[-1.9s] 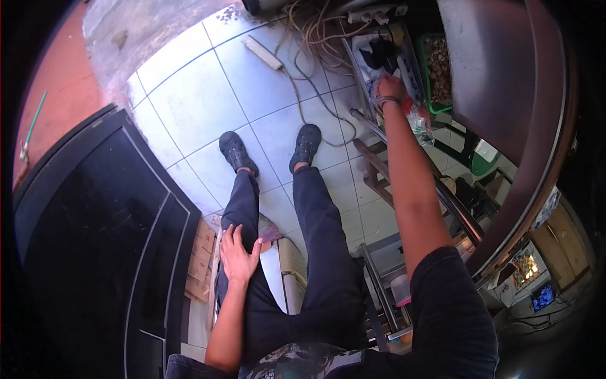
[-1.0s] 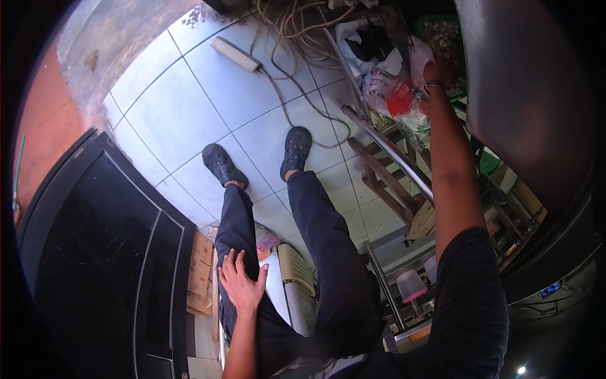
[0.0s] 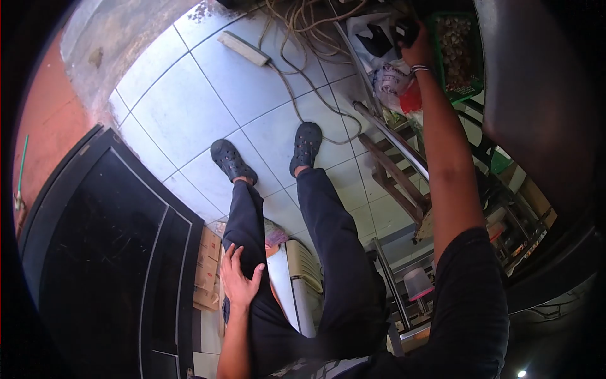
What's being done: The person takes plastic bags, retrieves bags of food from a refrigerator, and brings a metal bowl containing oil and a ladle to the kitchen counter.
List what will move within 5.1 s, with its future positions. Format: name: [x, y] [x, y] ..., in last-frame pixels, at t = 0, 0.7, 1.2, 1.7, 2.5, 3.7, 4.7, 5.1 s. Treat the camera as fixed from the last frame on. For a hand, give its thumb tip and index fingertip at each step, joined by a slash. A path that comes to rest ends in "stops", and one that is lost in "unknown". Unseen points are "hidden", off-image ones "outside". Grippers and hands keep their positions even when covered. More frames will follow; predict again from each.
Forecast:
white plastic bag: [365, 45] [365, 45] [383, 62] [389, 75] [384, 67] [380, 55] [386, 50] [303, 109]
red-printed pack of plastic bags: [407, 97] [407, 97] [407, 97] [415, 96] [425, 96] [413, 96] stops
small black bundle: [405, 32] [416, 40] [416, 40] [416, 40] [416, 40] [416, 40] hidden hidden
right hand: [400, 39]/[418, 18] [359, 59]/[369, 68] [401, 81]/[407, 72] [406, 75]/[401, 62] [392, 93]/[394, 83] [373, 73]/[373, 65] [420, 46]/[424, 50] [310, 142]/[305, 138]

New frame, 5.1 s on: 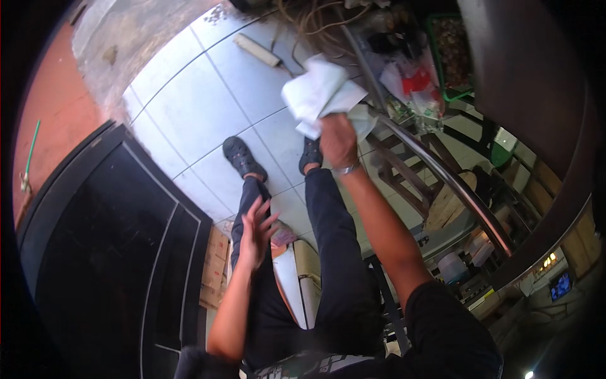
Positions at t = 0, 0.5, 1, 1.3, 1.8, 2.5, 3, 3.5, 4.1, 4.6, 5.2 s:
white plastic bag: [320, 92] [281, 163] [288, 189] [272, 194] [240, 185] [266, 164] [275, 161] [280, 158] [286, 171] [249, 182] [243, 191]
left hand: [243, 217]/[262, 202] [237, 177]/[272, 164] [270, 186]/[277, 174] [251, 182]/[270, 173] [220, 191]/[250, 178] [288, 208]/[283, 170] [255, 179]/[266, 177] [305, 217]/[301, 192] [270, 212]/[252, 189] [244, 198]/[252, 186] [235, 204]/[250, 192]
right hand: [324, 126]/[320, 122] [284, 219]/[275, 199] [304, 175]/[319, 152] [290, 200]/[297, 186] [235, 243]/[224, 217] [285, 183]/[286, 186] [346, 159]/[340, 160] [278, 216]/[289, 184] [303, 182]/[289, 177] [276, 196]/[321, 169] [269, 199]/[272, 189]

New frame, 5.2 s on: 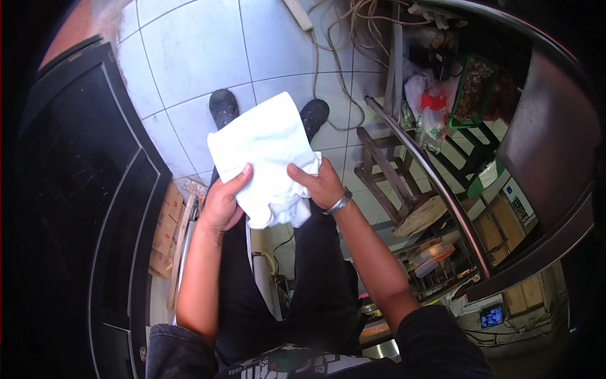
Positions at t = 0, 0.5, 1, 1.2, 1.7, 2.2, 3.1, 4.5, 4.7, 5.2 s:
white plastic bag: [265, 156] [290, 127] [401, 66] [428, 51] [472, 77] [434, 59] stops
red-printed pack of plastic bags: [433, 107] [433, 107] [433, 107] [433, 107] [433, 107] [433, 107] [459, 110] [267, 192] [302, 211] [346, 258]
left hand: [250, 169]/[264, 159] [261, 141]/[270, 137] [276, 158]/[263, 130] [253, 200]/[244, 176] [238, 225]/[228, 204] [240, 221]/[229, 201] [236, 219]/[223, 199] [226, 187]/[270, 173] [268, 204]/[295, 199] [332, 269]/[320, 243]
right hand: [285, 172]/[286, 160] [305, 150]/[309, 132] [414, 78]/[407, 75] [444, 55]/[439, 49] [467, 85]/[475, 90] [432, 68]/[458, 78] [492, 134]/[485, 134] [272, 255]/[279, 230] [308, 269]/[321, 263] [349, 263]/[350, 259]

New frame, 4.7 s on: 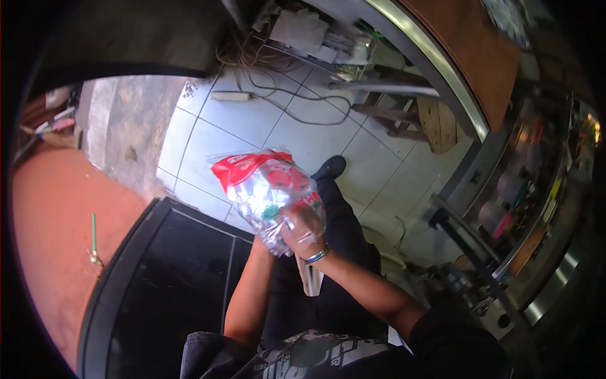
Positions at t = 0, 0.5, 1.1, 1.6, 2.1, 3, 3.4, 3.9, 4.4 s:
red-printed pack of plastic bags: [268, 192] [356, 204] [395, 219] [397, 217] [354, 197] [332, 48] [347, 43] stops
clear plastic bag: hidden hidden hidden hidden [396, 229] [370, 206] [380, 218] [423, 236] [511, 226]
left hand: [256, 202]/[272, 190] [332, 217]/[342, 207] [401, 252]/[390, 211] [389, 230]/[389, 204] [350, 211]/[347, 188] [323, 61]/[327, 45] [344, 168]/[351, 130] [408, 222]/[414, 217] [506, 225]/[498, 226]
right hand: [282, 220]/[278, 210] [373, 206]/[376, 203] [390, 231]/[386, 223] [393, 234]/[390, 230] [386, 259]/[389, 250] [377, 246]/[375, 244] [376, 246]/[380, 243] [433, 247]/[436, 238] [516, 251]/[511, 239]

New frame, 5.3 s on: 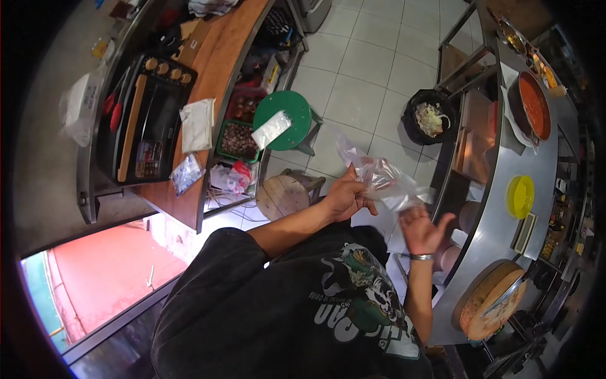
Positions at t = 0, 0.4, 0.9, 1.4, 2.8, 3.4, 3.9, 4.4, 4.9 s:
clear plastic bag: [386, 182] [406, 118] [451, 71] [445, 43] outside outside outside outside [494, 1]
tied pouch of red sauce: hidden [532, 66] [532, 66] [532, 66] [532, 66] [532, 66] [532, 66] [529, 76] [539, 48]
left hand: [367, 192]/[373, 161] [418, 143]/[409, 103] [457, 80]/[432, 47] [440, 64]/[432, 28] outside outside outside outside outside
right hand: [450, 213]/[426, 196] [457, 139]/[419, 141] [482, 104]/[474, 96] [476, 49]/[465, 53] outside outside outside [532, 70]/[535, 87] [537, 44]/[539, 49]

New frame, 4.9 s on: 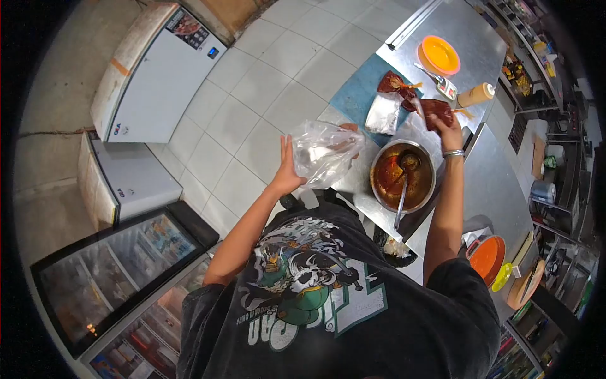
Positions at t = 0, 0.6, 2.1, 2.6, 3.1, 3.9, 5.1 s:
clear plastic bag: [325, 153] [330, 153] [324, 147] [321, 151] [317, 142] [299, 155] [191, 210]
tied pouch of red sauce: [437, 113] [331, 156] hidden hidden hidden hidden hidden
tied pouch of red sauce: [408, 98] [408, 98] [331, 146] [330, 146] hidden hidden hidden
tied pouch of red sauce: [389, 82] [389, 82] [387, 84] [375, 100] [318, 159] [300, 162] hidden
left hand: [307, 178]/[289, 133] [313, 176]/[287, 135] [308, 164]/[288, 120] [306, 178]/[287, 130] [306, 172]/[291, 123] [283, 165]/[261, 121] [228, 210]/[218, 198]
right hand: [432, 116]/[436, 109] [362, 126]/[356, 119] [393, 80]/[397, 74] [390, 100]/[389, 96] [328, 162]/[319, 159] [334, 179]/[324, 176] [136, 171]/[131, 163]

